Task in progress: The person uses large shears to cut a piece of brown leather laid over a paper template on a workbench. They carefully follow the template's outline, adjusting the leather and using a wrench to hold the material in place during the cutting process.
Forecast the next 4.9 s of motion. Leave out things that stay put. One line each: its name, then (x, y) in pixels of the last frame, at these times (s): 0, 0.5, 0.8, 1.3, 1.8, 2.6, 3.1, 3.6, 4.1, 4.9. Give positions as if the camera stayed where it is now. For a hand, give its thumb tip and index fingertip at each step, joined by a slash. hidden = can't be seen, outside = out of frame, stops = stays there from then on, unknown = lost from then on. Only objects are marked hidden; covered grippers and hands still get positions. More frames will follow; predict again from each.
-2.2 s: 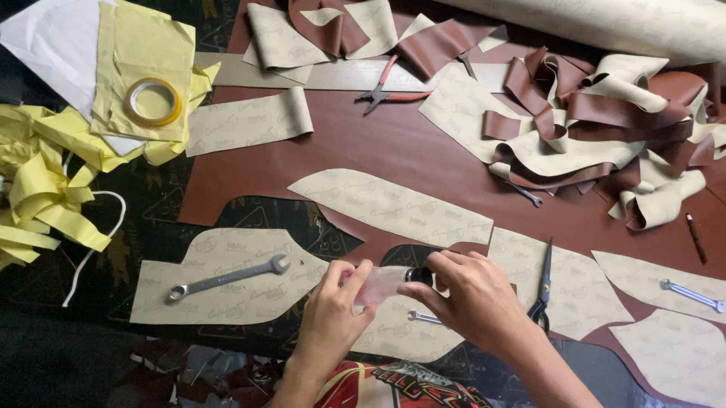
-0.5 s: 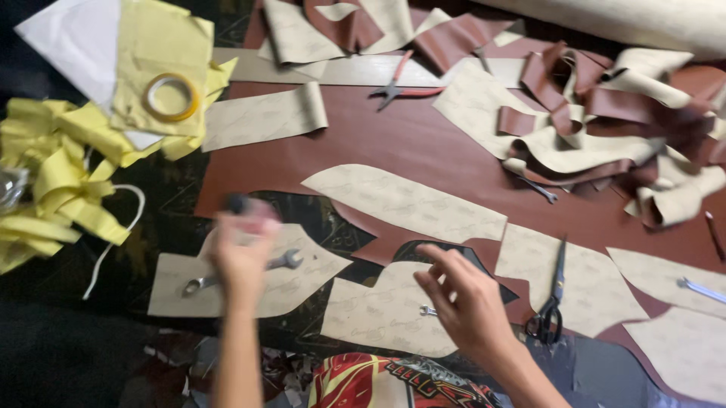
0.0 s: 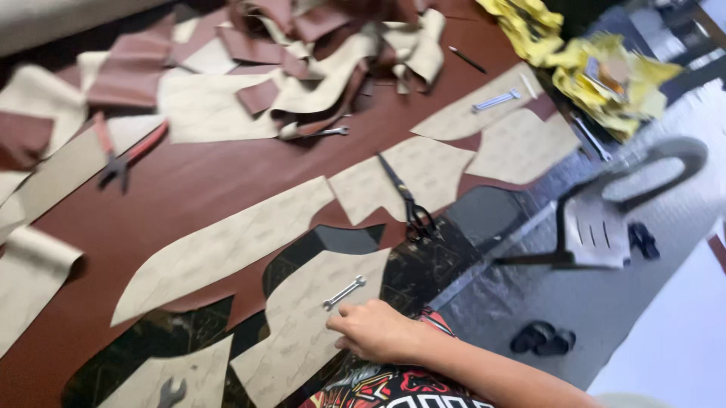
large black shears: (406, 197) (406, 197) (406, 197) (406, 197) (413, 173) (575, 141) (617, 149) (604, 160) stops
left hand: (120, 360)/(93, 372) (291, 325)/(275, 318) (461, 294)/(457, 276) (500, 228)/(497, 223) (417, 183)/(402, 183) (551, 152)/(546, 149) (536, 162)/(526, 161) (534, 172)/(515, 165) stops
right hand: (342, 348)/(338, 328) (426, 336)/(415, 324) (486, 304)/(468, 291) (583, 235)/(577, 224) (559, 232)/(546, 223) (611, 148)/(594, 165) (653, 161)/(640, 169) (644, 153)/(624, 162) stops

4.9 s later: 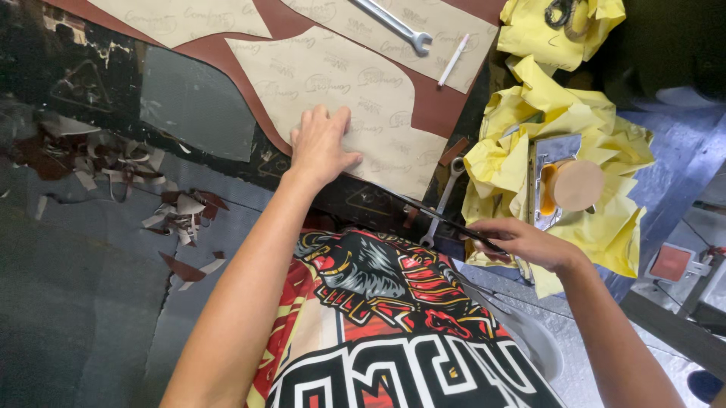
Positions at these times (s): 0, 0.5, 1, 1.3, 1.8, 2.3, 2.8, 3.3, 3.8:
large black shears: (431, 213) (427, 214) (424, 214) (420, 211) (418, 215) (412, 216) (403, 210) (395, 204) (379, 210)
left hand: (358, 159)/(347, 128) (357, 161)/(344, 130) (352, 161)/(343, 133) (332, 153)/(341, 132) (327, 149)/(338, 131) (330, 139)/(340, 130) (356, 129)/(352, 113) (356, 133)/(352, 113) (361, 130)/(359, 115)
right hand: (480, 245)/(461, 238) (464, 240)/(448, 228) (458, 240)/(443, 225) (456, 235)/(439, 223) (444, 232)/(429, 219) (433, 229)/(420, 216) (437, 225)/(422, 211) (422, 219)/(410, 205) (403, 224)/(393, 210)

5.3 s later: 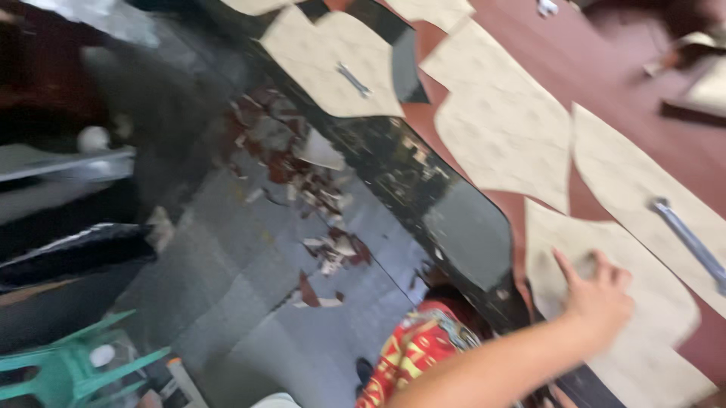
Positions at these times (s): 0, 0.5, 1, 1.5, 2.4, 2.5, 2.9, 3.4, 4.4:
large black shears: hidden (504, 400) (519, 403) (506, 402) (493, 389) (493, 388) (494, 384) (496, 384) (494, 371)
left hand: (612, 313)/(615, 299) (564, 323)/(572, 309) (566, 323)/(571, 309) (561, 323)/(567, 307) (554, 326)/(564, 313) (554, 325)/(564, 313) (555, 325)/(563, 315) (553, 326)/(562, 316) (555, 317)/(566, 305)
right hand: (538, 390)/(532, 369) outside/(496, 395) outside outside/(496, 389) (488, 387)/(479, 367) (488, 386)/(478, 366) (487, 386)/(475, 371) (488, 382)/(479, 366) (489, 370)/(480, 362)

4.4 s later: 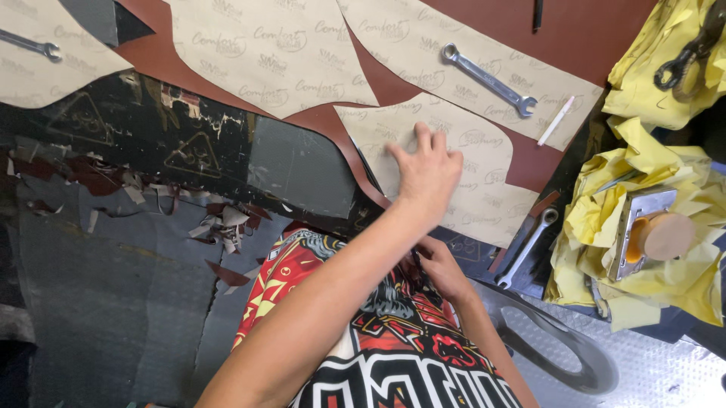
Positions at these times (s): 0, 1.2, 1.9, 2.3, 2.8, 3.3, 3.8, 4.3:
large black shears: (415, 252) (399, 225) (369, 187) (399, 248) (482, 303) (512, 313) (540, 302) (541, 309)
left hand: (441, 175)/(446, 158) (430, 162)/(445, 141) (427, 165)/(446, 143) (424, 165)/(443, 146) (436, 193)/(460, 168) (473, 242)/(505, 228) (470, 238)/(509, 223) (462, 292)/(478, 268)
right hand: (411, 254)/(401, 251) (400, 235)/(393, 238) (396, 232)/(389, 236) (417, 284)/(407, 266) (477, 355)/(465, 336) (542, 364)/(523, 343) (573, 334)/(553, 321) (581, 344)/(555, 337)

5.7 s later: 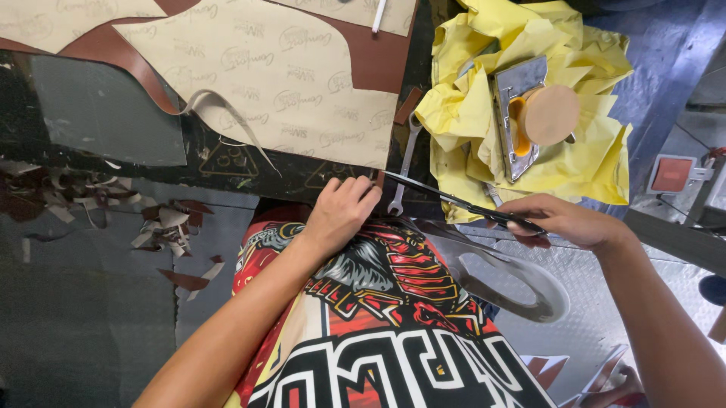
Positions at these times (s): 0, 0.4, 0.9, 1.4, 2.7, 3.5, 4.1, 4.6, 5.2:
large black shears: (463, 204) (451, 193) (452, 190) (458, 196) (484, 222) (492, 224) (464, 215) (472, 193) (455, 142)
silver combination wrench: (405, 165) (405, 165) (405, 165) (405, 165) (405, 165) (408, 149) (409, 175) (267, 118) (230, 93)
crumpled yellow paper bundle with metal glue tin: (524, 116) (524, 116) (524, 116) (524, 116) (528, 124) (551, 127) stops
left hand: (368, 203)/(374, 190) (368, 205)/(375, 192) (368, 205)/(375, 194) (327, 222)/(341, 206) (462, 134)/(470, 85) (408, 183)/(422, 157) (390, 183)/(393, 175) (245, 114)/(256, 111) (331, 156)/(301, 90)
right hand: (515, 227)/(491, 226) (503, 215)/(483, 208) (505, 209)/(481, 202) (507, 219)/(487, 209) (522, 273)/(483, 262) (520, 277)/(485, 263) (493, 265)/(461, 253) (499, 236)/(468, 228) (496, 174)/(482, 175)

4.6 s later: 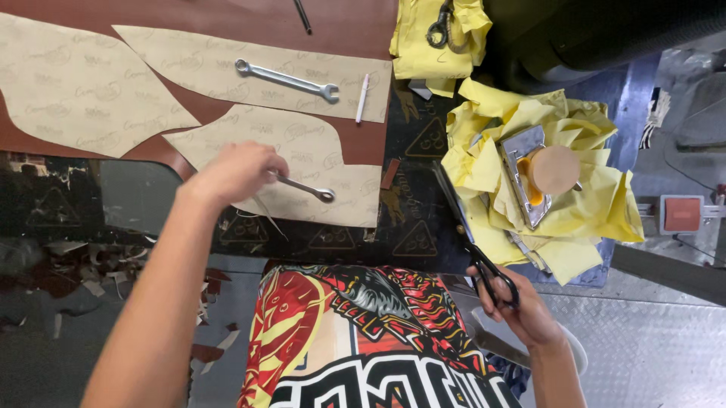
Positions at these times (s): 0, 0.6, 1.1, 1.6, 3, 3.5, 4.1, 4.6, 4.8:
large black shears: (470, 240) (450, 196) (452, 181) (444, 182) (419, 181) (421, 192) (413, 219) (386, 257) (377, 263)
silver combination wrench: (289, 182) (263, 165) stops
left hand: (271, 180)/(280, 177) (343, 212)/(318, 159) (348, 219)/(320, 163) (348, 220)/(320, 163) (345, 218)/(319, 164) (335, 220)/(325, 162) (334, 216)/(324, 157) (337, 217)/(326, 162) (331, 215)/(329, 166)
right hand: (497, 278)/(470, 272) (489, 223)/(477, 224) (504, 191)/(486, 190) (493, 194)/(478, 192) (467, 194)/(451, 190) (474, 209)/(455, 203) (449, 243)/(435, 231) (392, 283)/(386, 269) (381, 288)/(373, 277)

